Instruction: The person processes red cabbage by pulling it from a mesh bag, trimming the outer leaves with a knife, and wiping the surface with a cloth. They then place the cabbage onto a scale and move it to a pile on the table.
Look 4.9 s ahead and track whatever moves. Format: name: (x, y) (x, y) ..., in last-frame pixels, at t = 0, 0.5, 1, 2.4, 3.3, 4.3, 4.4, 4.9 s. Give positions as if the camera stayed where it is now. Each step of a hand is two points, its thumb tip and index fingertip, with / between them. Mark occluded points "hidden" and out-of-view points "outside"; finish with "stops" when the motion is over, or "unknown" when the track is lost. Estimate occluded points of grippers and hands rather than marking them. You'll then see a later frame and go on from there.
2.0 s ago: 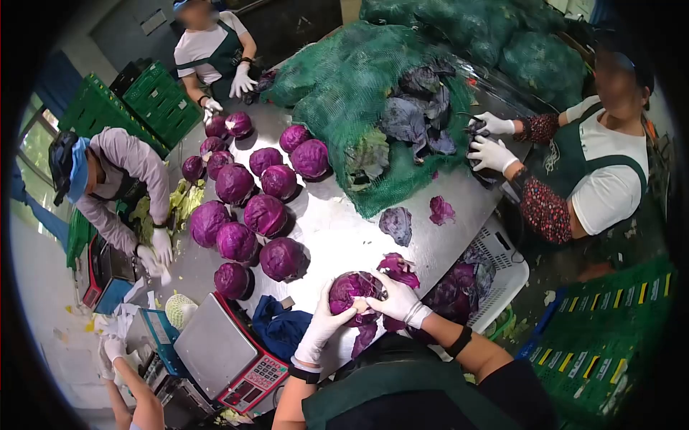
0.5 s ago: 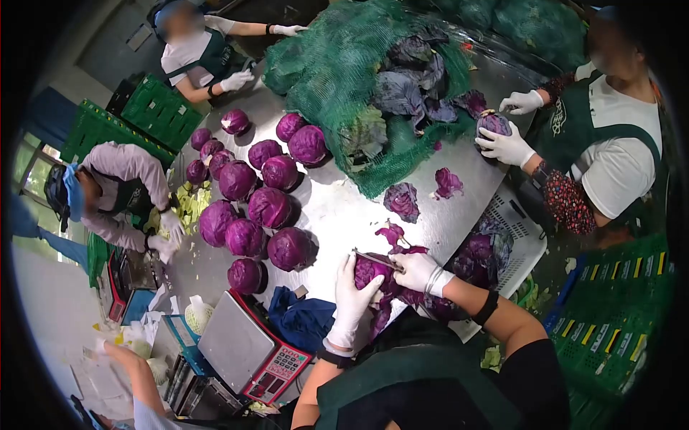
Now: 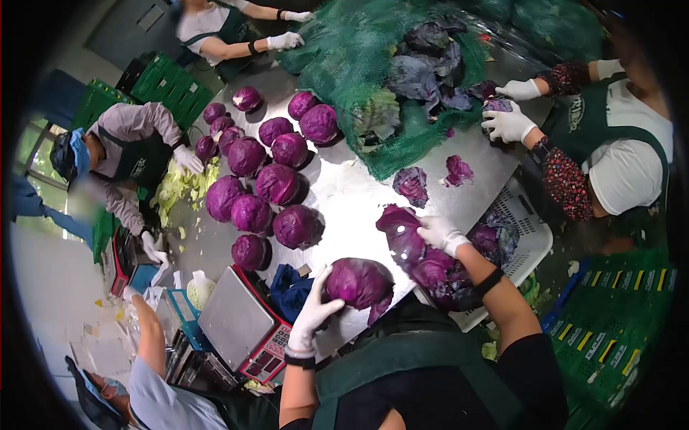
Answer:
red cabbage with broad white stem: (358, 283) (331, 290) (364, 272) (398, 264) (354, 286) (249, 209) stops
knife: (382, 245) (383, 249) (383, 252) (403, 237) (399, 252) (365, 191) (411, 199) (450, 197)
purple cabbage leaf: (401, 231) (415, 226) hidden hidden hidden hidden hidden hidden
red cabbage: (296, 227) (296, 227) (296, 227) (296, 227) (296, 227) (218, 206) (210, 188) (210, 188)
left hand: (348, 303)/(329, 265) (302, 294)/(312, 281) (352, 286)/(345, 277) (411, 285)/(378, 251) (355, 297)/(330, 273) (242, 221)/(259, 215) (259, 204)/(278, 199) (381, 158)/(381, 146)
right hand: (416, 231)/(415, 226) (399, 260)/(393, 249) (383, 281)/(381, 250) (416, 250)/(411, 237) (400, 275)/(397, 250) (374, 210)/(376, 189) (418, 212)/(421, 190) (374, 111)/(390, 99)

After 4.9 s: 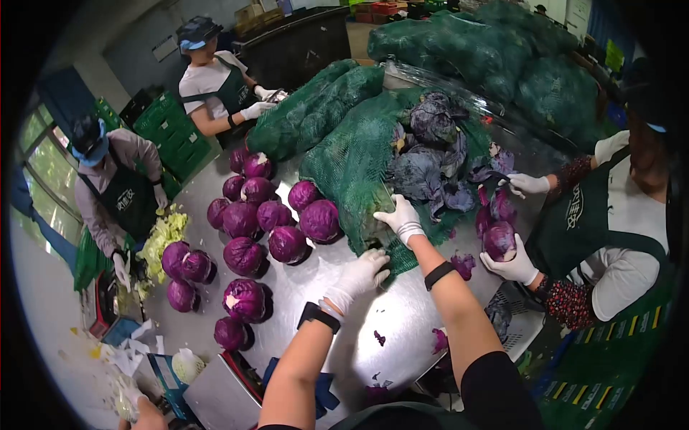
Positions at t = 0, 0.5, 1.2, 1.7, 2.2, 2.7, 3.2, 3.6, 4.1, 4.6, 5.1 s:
red cabbage: (418, 172) (418, 172) (404, 220) (371, 349) (367, 362) (338, 395) (351, 375) (351, 377) (329, 402) (366, 384) (385, 354)
knife: (450, 304) (491, 301) hidden hidden hidden hidden (371, 361) (374, 354) (408, 352) (450, 347) (399, 361)
dark blue cloth: (319, 391) (319, 391) (319, 391) (319, 391) (319, 391) (319, 391) (319, 391) (319, 391) (319, 391) (293, 385) (207, 366)
large green cabbage leaf: (377, 213) (431, 300) (452, 318) (452, 318) (452, 318) (452, 318) (452, 318) (452, 318) (452, 318) hidden hidden
large blue-grey cabbage leaf: hidden hidden hidden hidden (355, 325) (408, 327) (408, 327) (408, 327) (408, 327) (408, 327) hidden
left hand: (384, 269)/(384, 255) (401, 263)/(390, 240) (376, 233)/(382, 231) (368, 369)/(362, 342) (373, 386)/(340, 357) (345, 409)/(306, 379) (366, 388)/(330, 362) (356, 393)/(323, 367) (327, 413)/(301, 396) (316, 399)/(290, 382) (174, 399)/(156, 377)
right hand: (379, 215)/(395, 199) (466, 322)/(479, 297) (412, 224)/(426, 204) (403, 351)/(405, 326) (384, 320)/(385, 318) (444, 334)/(449, 314) (380, 378)/(384, 376) (381, 369)/(386, 364) (372, 387)/(377, 383) (455, 367)/(450, 364) (401, 379)/(406, 346)

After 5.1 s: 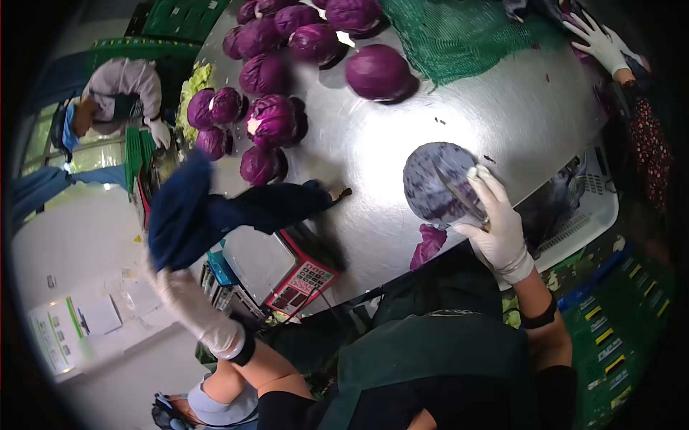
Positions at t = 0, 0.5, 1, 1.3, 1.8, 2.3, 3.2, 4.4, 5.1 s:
red cabbage: (442, 183) (427, 174) (411, 189) (396, 199) (403, 188) (403, 206) (415, 216) (395, 242) (376, 239)
knife: (461, 196) (453, 187) (453, 178) (411, 209) hidden hidden (464, 141) hidden (380, 208)
dark blue cloth: (215, 213) (239, 238) (332, 194) stops
curled purple cabbage leaf: hidden hidden hidden hidden (415, 155) (532, 102) stops
purple cabbage leaf: hidden hidden hidden hidden hidden hidden hidden (399, 210) (413, 285)
left hand: (166, 267)/(152, 246) (161, 261)/(156, 241) (426, 222)/(386, 166) (405, 219)/(360, 180) (397, 208)/(364, 167) (370, 213)/(375, 212) (414, 259)/(380, 200) (402, 271)/(368, 228) (363, 253)/(340, 238)
right hand: (460, 226)/(473, 173) (464, 205)/(469, 165) (459, 192)/(458, 168) (425, 229)/(430, 186) (431, 153)/(432, 143) (482, 198)/(491, 165) (475, 164)/(472, 162) (423, 219)/(415, 192) (403, 250)/(399, 211)

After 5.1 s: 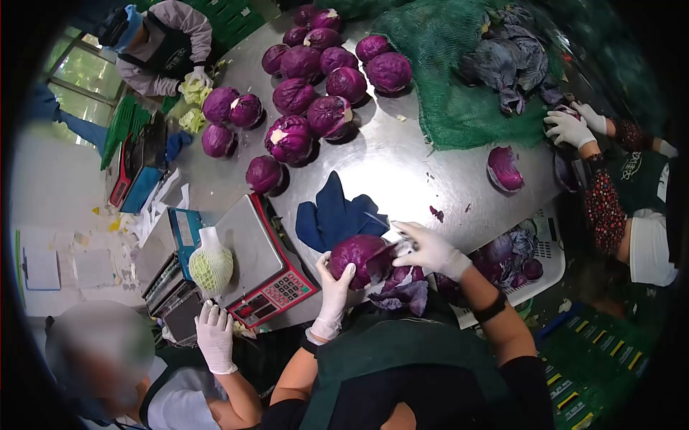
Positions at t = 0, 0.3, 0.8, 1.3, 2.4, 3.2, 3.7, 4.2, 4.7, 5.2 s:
red cabbage: (360, 260) (344, 246) (324, 236) (342, 232) (234, 160) (203, 214) stops
knife: (384, 224) (424, 265) (382, 254) (329, 239) (388, 101) hidden hidden hidden (414, 90) hidden
green mesh bag of cabbages: (474, 73) (474, 73) (474, 73) (474, 73) (474, 73) (474, 73) (474, 73) (474, 73) (467, 60) (466, 57)
purple cabbage leaf: (402, 290) (403, 285) (421, 283) hidden hidden hidden hidden hidden hidden hidden
red cabbage: (329, 116) (329, 116) (329, 116) (329, 116) (329, 116) (237, 158) (235, 185) stops
large red cabbage: (389, 72) (389, 72) (389, 72) (389, 72) (389, 72) (364, 67) (310, 100) stops
left hand: (353, 265)/(331, 252) (312, 255)/(330, 242) (286, 252)/(319, 233) (327, 239)/(312, 222) (227, 161)/(253, 149) (237, 168)/(258, 148) (307, 144)/(333, 145) (325, 134)/(348, 132) (310, 148)/(328, 144) (314, 178)/(335, 174)
right hand: (398, 258)/(397, 229) (433, 286)/(433, 275) (439, 300)/(440, 290) (352, 263)/(351, 224) (375, 123)/(378, 107) (362, 69)/(356, 57) (373, 71)/(369, 56) (342, 73)/(341, 59) (423, 98)/(425, 86) (420, 129)/(439, 111)

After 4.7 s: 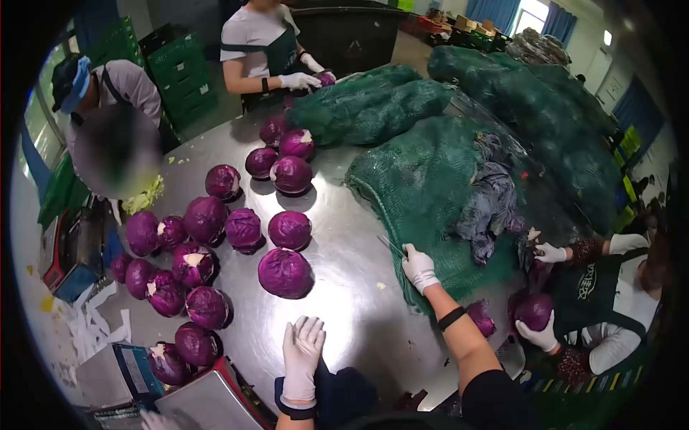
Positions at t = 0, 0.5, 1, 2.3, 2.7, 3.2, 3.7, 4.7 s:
red cabbage: hidden hidden hidden (467, 326) (458, 337) (459, 381) (409, 410) (410, 420)
knife: (392, 247) hidden hidden (502, 341) (476, 347) (490, 369) (436, 384) hidden
green mesh bag of cabbages: (441, 204) (450, 212) (474, 252) (453, 291) stops
left hand: (288, 324)/(305, 317) (306, 371)/(324, 361) (322, 407)/(339, 391) (398, 377)/(398, 364) (433, 349)/(426, 332) (432, 389)/(429, 375) (416, 425)/(411, 401) outside/(389, 405)
right hand: (401, 258)/(404, 243) (402, 298)/(421, 278) (442, 373)/(445, 366) (489, 360)/(494, 345) (463, 358)/(478, 337) (471, 393)/(478, 361) (424, 406)/(427, 388) (496, 393)/(501, 379)

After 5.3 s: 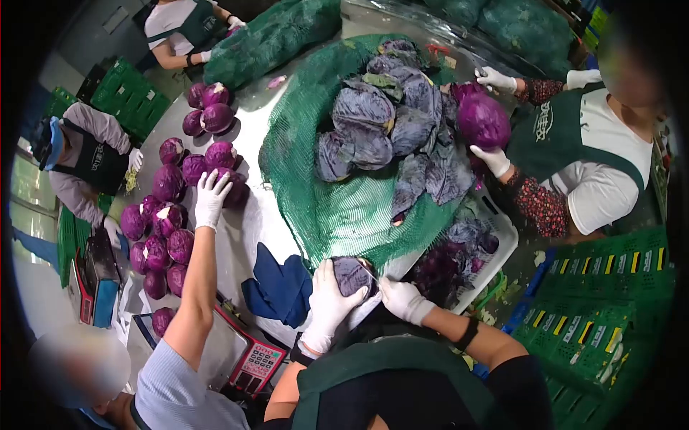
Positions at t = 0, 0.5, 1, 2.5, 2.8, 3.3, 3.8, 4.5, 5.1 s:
red cabbage: (351, 278) (341, 296) (339, 310) (346, 310) (346, 311) (324, 308) (348, 295) (347, 307) (345, 298)
knife: (369, 272) (418, 276) (462, 278) hidden hidden (420, 224) (345, 284) (343, 290) (340, 295)
purple cabbage leaf: hidden hidden hidden hidden (367, 288) (403, 248) (418, 244) (418, 244) hidden
left hand: (362, 290)/(327, 260) (349, 316)/(323, 279) (335, 319)/(314, 298) (350, 326)/(331, 298) (348, 333)/(337, 299) (298, 312)/(312, 301) (363, 304)/(332, 280) (356, 321)/(336, 284) (362, 312)/(326, 280)
right hand: (379, 288)/(380, 282) (364, 288)/(366, 267) (450, 297)/(446, 286) (382, 294)/(383, 284) (379, 276)/(383, 273) (423, 244)/(422, 236) (364, 298)/(356, 289) (392, 251)/(389, 247) (356, 303)/(350, 271)

